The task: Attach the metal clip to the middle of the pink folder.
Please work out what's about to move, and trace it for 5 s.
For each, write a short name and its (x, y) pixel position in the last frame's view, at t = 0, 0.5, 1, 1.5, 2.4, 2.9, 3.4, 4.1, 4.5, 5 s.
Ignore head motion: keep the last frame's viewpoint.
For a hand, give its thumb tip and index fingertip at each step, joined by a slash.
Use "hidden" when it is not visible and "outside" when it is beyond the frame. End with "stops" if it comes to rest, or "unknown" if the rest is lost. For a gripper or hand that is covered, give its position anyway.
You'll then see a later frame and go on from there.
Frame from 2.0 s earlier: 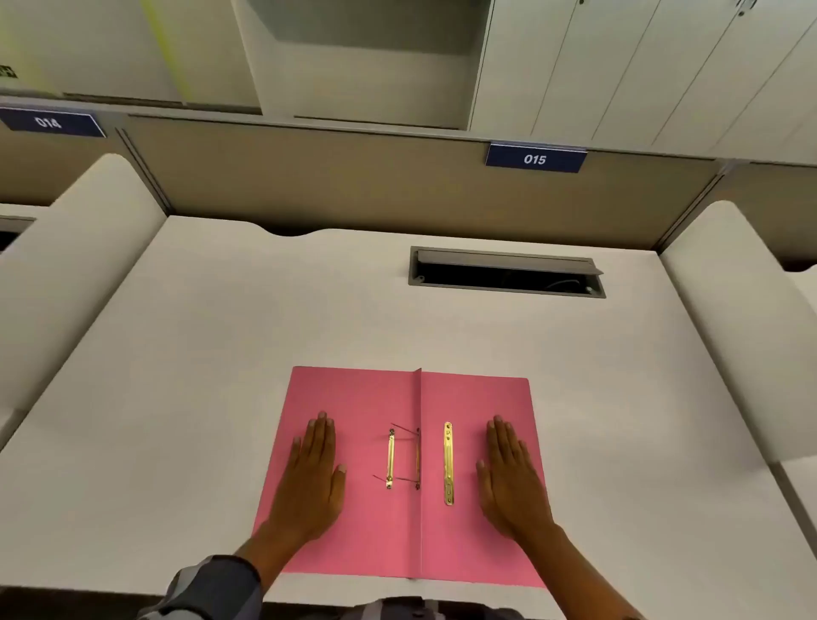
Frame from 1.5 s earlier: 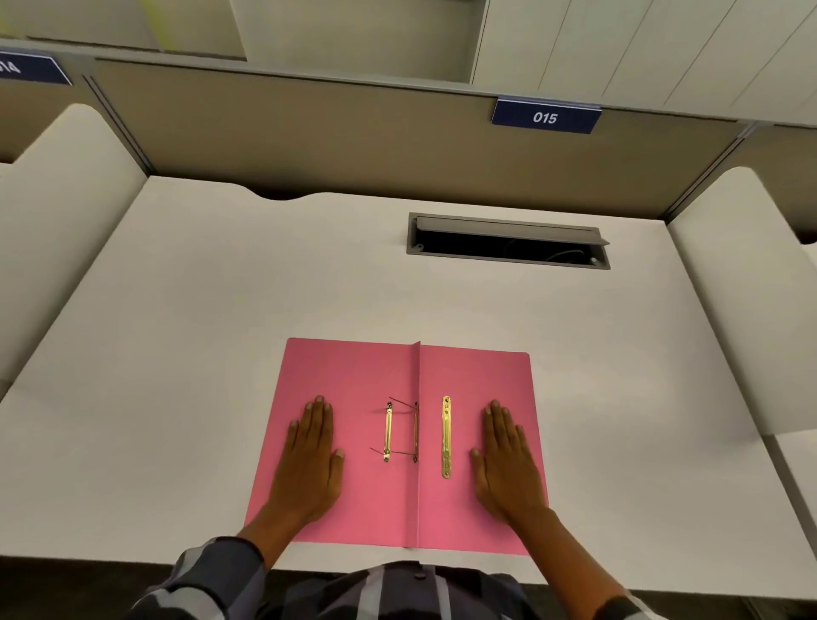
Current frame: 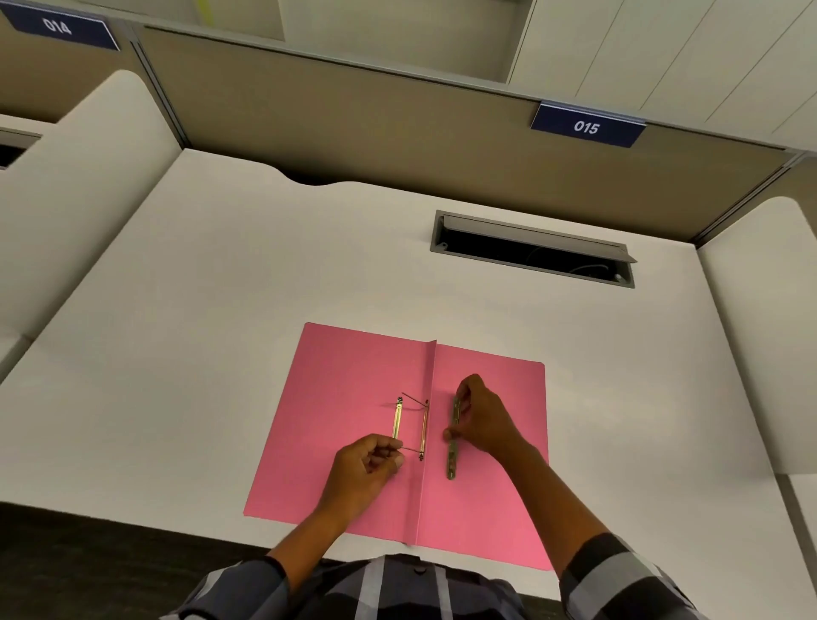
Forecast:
gold metal clip bar: (454, 438) (433, 420) (424, 424) (422, 426) (422, 426) (424, 426) (424, 429) (427, 431) stops
left hand: (400, 460)/(400, 446) (412, 454)/(418, 444) (413, 455)/(419, 444) (397, 436)/(404, 424) (414, 414)/(426, 398) (416, 425)/(426, 403) (396, 451)/(410, 428) (426, 473)/(432, 435) (427, 479)/(431, 440) (425, 482)/(430, 442)
right hand: (441, 439)/(460, 401) (434, 411)/(445, 380) (421, 413)/(434, 383) (424, 415)/(428, 386) (425, 418)/(427, 386) (427, 418)/(429, 380) (428, 421)/(426, 386) (427, 424)/(431, 384) (433, 404)/(432, 401) (443, 403)/(441, 400)

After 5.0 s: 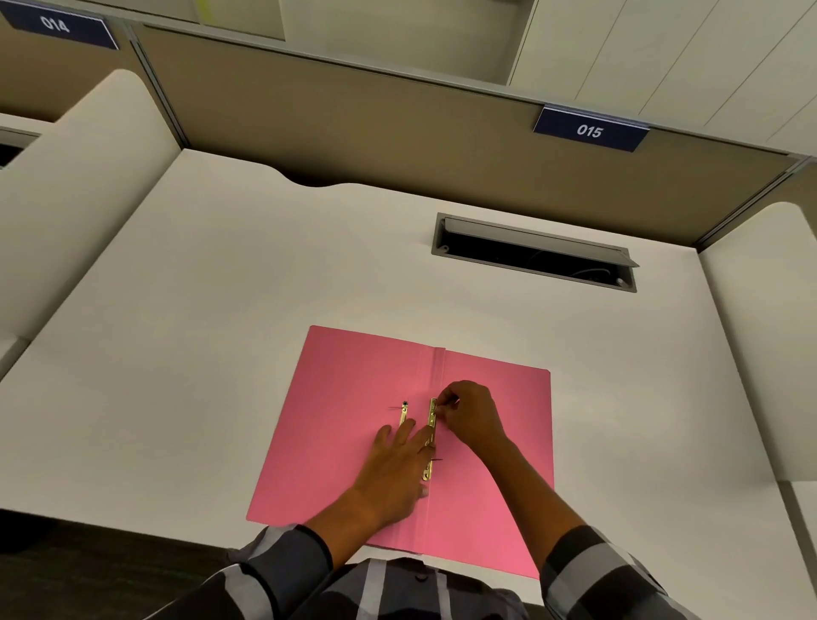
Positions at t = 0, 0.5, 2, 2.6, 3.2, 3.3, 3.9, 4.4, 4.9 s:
left hand: (426, 489)/(431, 449) (425, 490)/(430, 447) (425, 489)/(431, 443) (421, 492)/(434, 443) (411, 479)/(431, 444) stops
right hand: (444, 409)/(442, 406) (442, 406)/(437, 402) (434, 406)/(431, 397) (430, 427)/(438, 433) (437, 476)/(430, 467) (436, 478)/(429, 468) (426, 478)/(421, 478) (420, 486)/(417, 489) (421, 499)/(421, 496)

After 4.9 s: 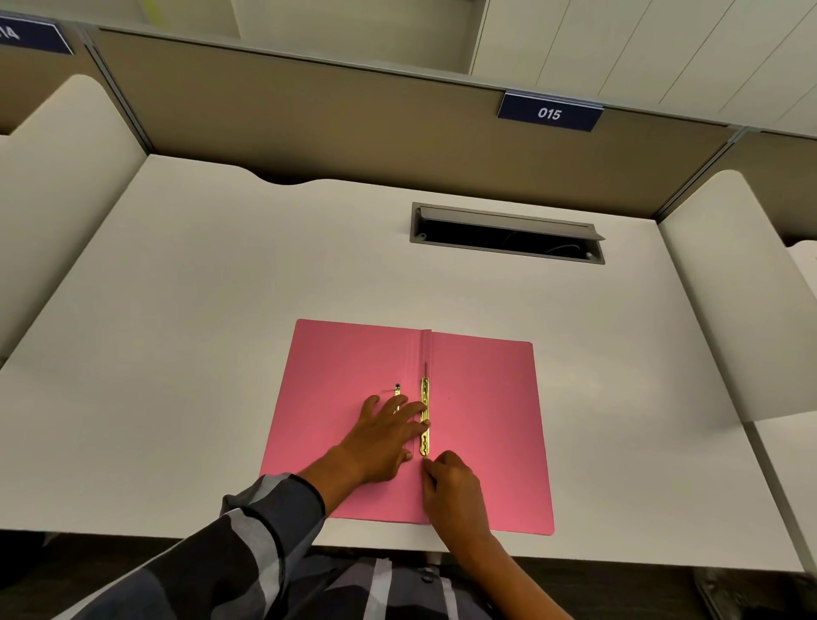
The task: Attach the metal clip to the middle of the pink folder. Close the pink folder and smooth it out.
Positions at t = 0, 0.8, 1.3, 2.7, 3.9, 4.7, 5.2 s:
pink folder: (411, 422) (411, 422) (411, 422) (478, 420) (483, 428) (488, 428) (465, 370)
left hand: (409, 455)/(427, 421) (332, 407)/(322, 391) (295, 407)/(269, 401) (445, 400)/(447, 405) (426, 433)/(427, 437) (433, 442)/(433, 431) (398, 379)/(402, 363)
right hand: (422, 471)/(422, 469) (429, 474)/(425, 469) (430, 475)/(428, 468) (561, 401)/(515, 404) (544, 469)/(551, 454) (564, 462)/(562, 450) (547, 414)/(543, 390)

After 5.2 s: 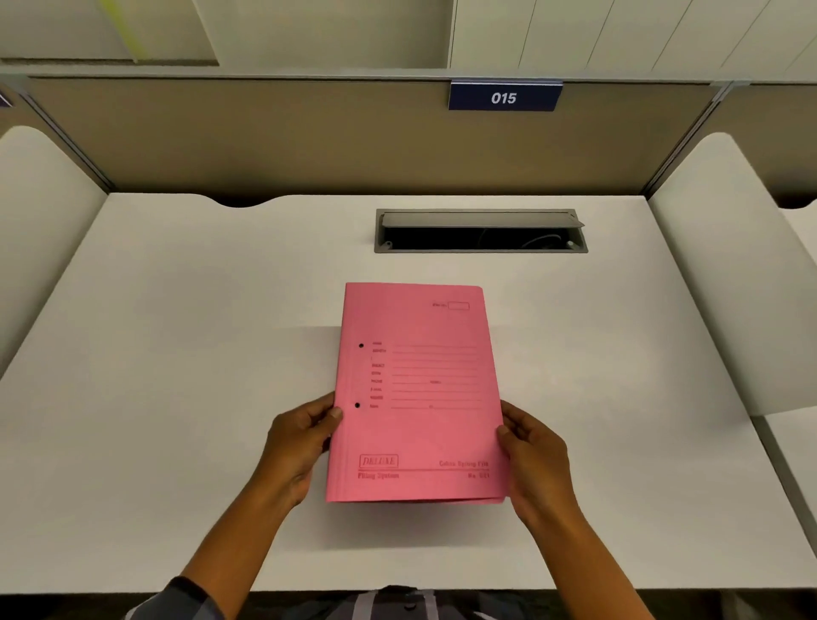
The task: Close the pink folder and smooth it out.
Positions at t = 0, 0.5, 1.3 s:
pink folder: (417, 389) (305, 292) (281, 247)
left hand: (341, 408)/(345, 390) (228, 305)/(237, 296) (219, 255)/(235, 254)
right hand: (505, 432)/(496, 407) (380, 312)/(353, 294) (323, 263)/(313, 250)

